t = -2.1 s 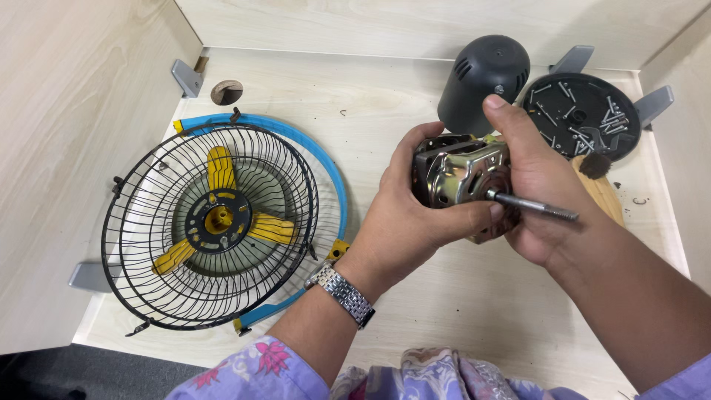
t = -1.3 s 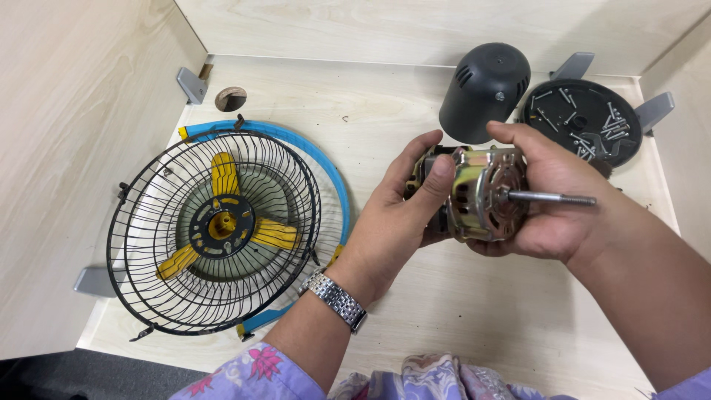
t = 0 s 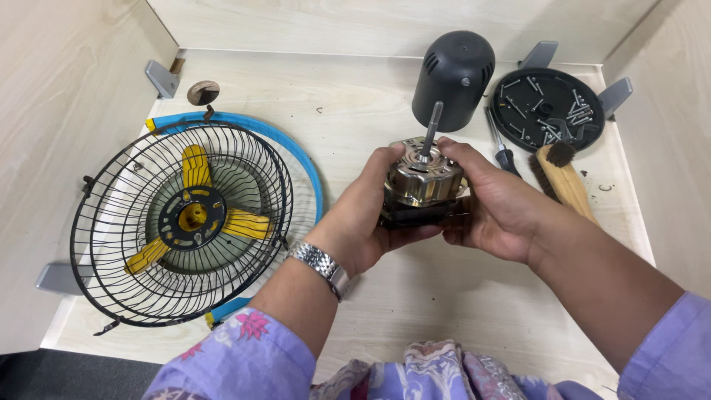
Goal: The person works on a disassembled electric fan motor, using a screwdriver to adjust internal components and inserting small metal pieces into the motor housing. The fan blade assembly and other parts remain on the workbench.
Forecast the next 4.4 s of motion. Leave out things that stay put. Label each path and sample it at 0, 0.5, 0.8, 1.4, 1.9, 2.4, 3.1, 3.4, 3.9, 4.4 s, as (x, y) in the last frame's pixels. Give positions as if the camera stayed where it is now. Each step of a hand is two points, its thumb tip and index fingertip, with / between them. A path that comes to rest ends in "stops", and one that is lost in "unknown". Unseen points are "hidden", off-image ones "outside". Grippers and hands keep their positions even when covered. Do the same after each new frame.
metal fan motor with shaft: (424, 187) (421, 165) (424, 159) (433, 143) (441, 135) (432, 137) (426, 147) (438, 144) (458, 141) (437, 159)
left hand: (397, 146)/(427, 165) (396, 102)/(428, 157) (386, 111)/(440, 168) (389, 97)/(444, 121) (411, 92)/(447, 107) (374, 105)/(410, 118) (368, 121)/(402, 119) (386, 101)/(415, 114) (389, 117)/(416, 98) (373, 132)/(411, 113)
right hand: (445, 137)/(423, 164) (442, 99)/(417, 164) (439, 87)/(421, 156) (461, 90)/(421, 112) (474, 105)/(434, 115) (420, 152)/(443, 88) (422, 171)/(439, 97) (433, 174)/(456, 94) (446, 211)/(473, 76) (480, 145)/(445, 142)

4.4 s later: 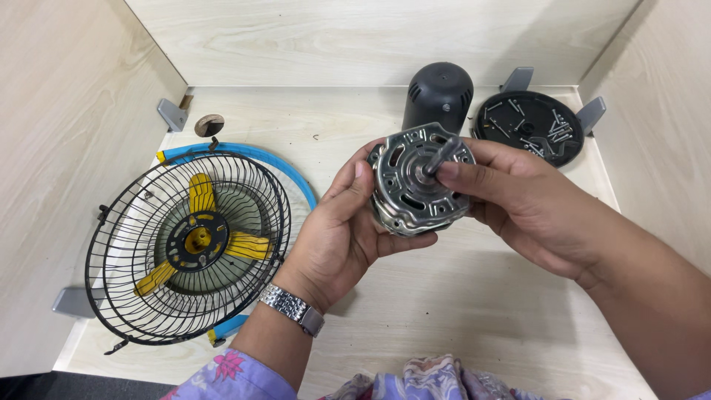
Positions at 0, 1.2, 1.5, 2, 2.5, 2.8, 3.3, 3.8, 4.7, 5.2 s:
metal fan motor with shaft: (418, 180) (412, 241) (413, 241) (404, 203) (415, 206) (417, 205) (414, 203) (415, 204) (411, 204) (418, 206)
wooden brush: (543, 200) (543, 200) (543, 200) (539, 180) (587, 217) (601, 197) stops
black-handled screwdriver: (493, 179) (493, 179) (493, 179) (493, 179) (493, 179) (493, 179) (518, 184) stops
left hand: (357, 158)/(393, 139) (410, 237)/(390, 225) (411, 232)/(393, 228) (401, 191)/(397, 196) (411, 195)/(398, 208) (411, 193)/(402, 206) (410, 193)/(399, 205) (410, 194)/(399, 205) (406, 195)/(394, 202) (412, 195)/(406, 204)
right hand: (454, 166)/(426, 164) (429, 235)/(414, 226) (451, 221)/(451, 210) (522, 205)/(541, 162) (570, 212)/(599, 170) (509, 201)/(525, 176) (533, 213)/(523, 185) (543, 150)/(542, 142) (502, 130)/(502, 111) (443, 168)/(434, 164)

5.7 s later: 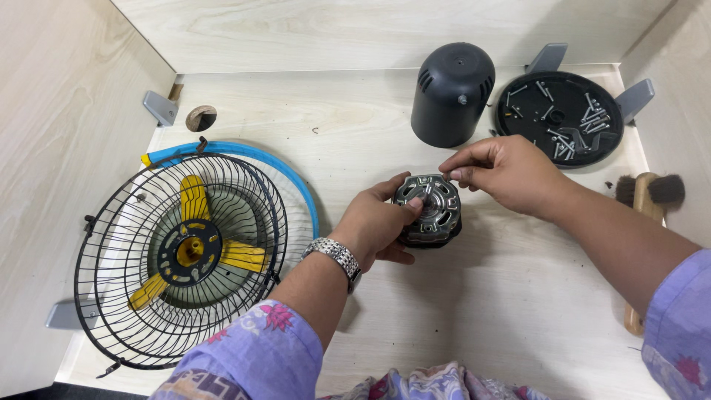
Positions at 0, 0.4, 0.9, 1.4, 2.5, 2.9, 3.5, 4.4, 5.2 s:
metal fan motor with shaft: (428, 211) (427, 210) (427, 211) (428, 211) (427, 210) (430, 213) (431, 207) (411, 206) (419, 221)
short silver screw: (448, 177) (544, 131) hidden hidden hidden hidden hidden hidden hidden
left hand: (422, 201)/(408, 178) (420, 202)/(407, 176) (421, 202)/(409, 177) (422, 201)/(411, 178) (424, 202)/(408, 177) (412, 191)/(402, 156) (454, 217)/(394, 174) (433, 240)/(385, 188) (447, 275)/(391, 200)
right hand: (454, 175)/(442, 169) (547, 125)/(547, 116) (525, 143)/(516, 133) (448, 175)/(441, 168) (452, 179)/(447, 187) (466, 199)/(456, 201) (471, 211)/(450, 212) (444, 203)/(429, 184) (428, 197)/(434, 194)

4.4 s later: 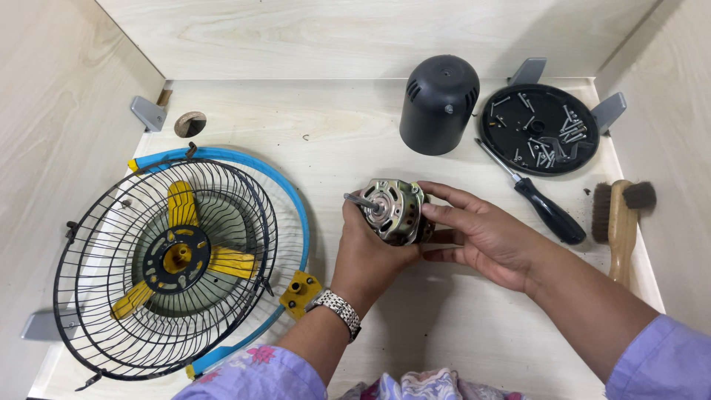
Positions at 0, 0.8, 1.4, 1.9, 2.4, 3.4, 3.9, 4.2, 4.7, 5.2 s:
metal fan motor with shaft: (398, 212) (405, 226) (408, 226) (429, 225) (428, 229) (425, 225) (429, 223) stops
left hand: (419, 245)/(372, 195) (433, 279)/(378, 207) (409, 226)/(400, 206) (432, 214)/(414, 200) (430, 213)/(411, 218) (423, 206)/(411, 208) (426, 207)/(414, 208) (427, 206)/(414, 207) (429, 209)/(418, 213) (427, 210)/(418, 214)
right hand: (429, 208)/(415, 191) (413, 203)/(419, 201) (410, 199)/(419, 199) (438, 211)/(440, 178) (429, 229)/(433, 199) (524, 159)/(527, 154) (516, 158)/(523, 153) (474, 161)/(475, 167) (452, 204)/(450, 208) (453, 206)/(448, 212)

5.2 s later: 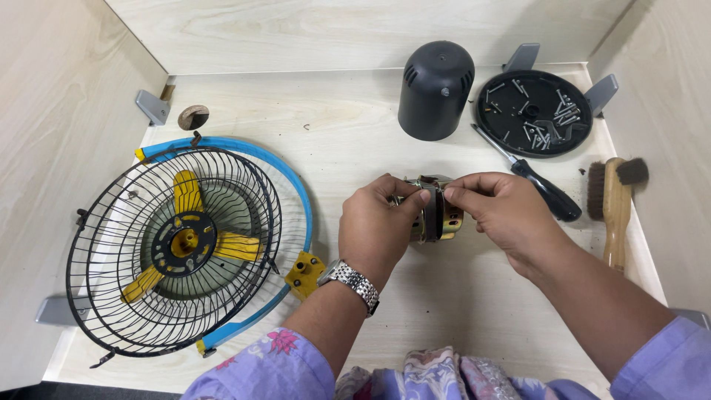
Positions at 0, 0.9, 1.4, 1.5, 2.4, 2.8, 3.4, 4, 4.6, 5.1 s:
left hand: (426, 194)/(417, 200) (428, 197)/(418, 200) (425, 201)/(415, 204) (426, 193)/(415, 198) (430, 204)/(403, 208) (429, 204)/(402, 204) (429, 205)/(405, 202) (431, 206)/(406, 203) (436, 197)/(409, 189) (428, 208)/(408, 206)
right hand: (451, 192)/(447, 198) (448, 191)/(442, 198) (450, 183)/(447, 187) (448, 184)/(446, 188) (434, 194)/(429, 199) (431, 195)/(428, 194) (437, 194)/(433, 192) (434, 202)/(431, 197) (436, 197)/(433, 198) (437, 196)/(436, 206)

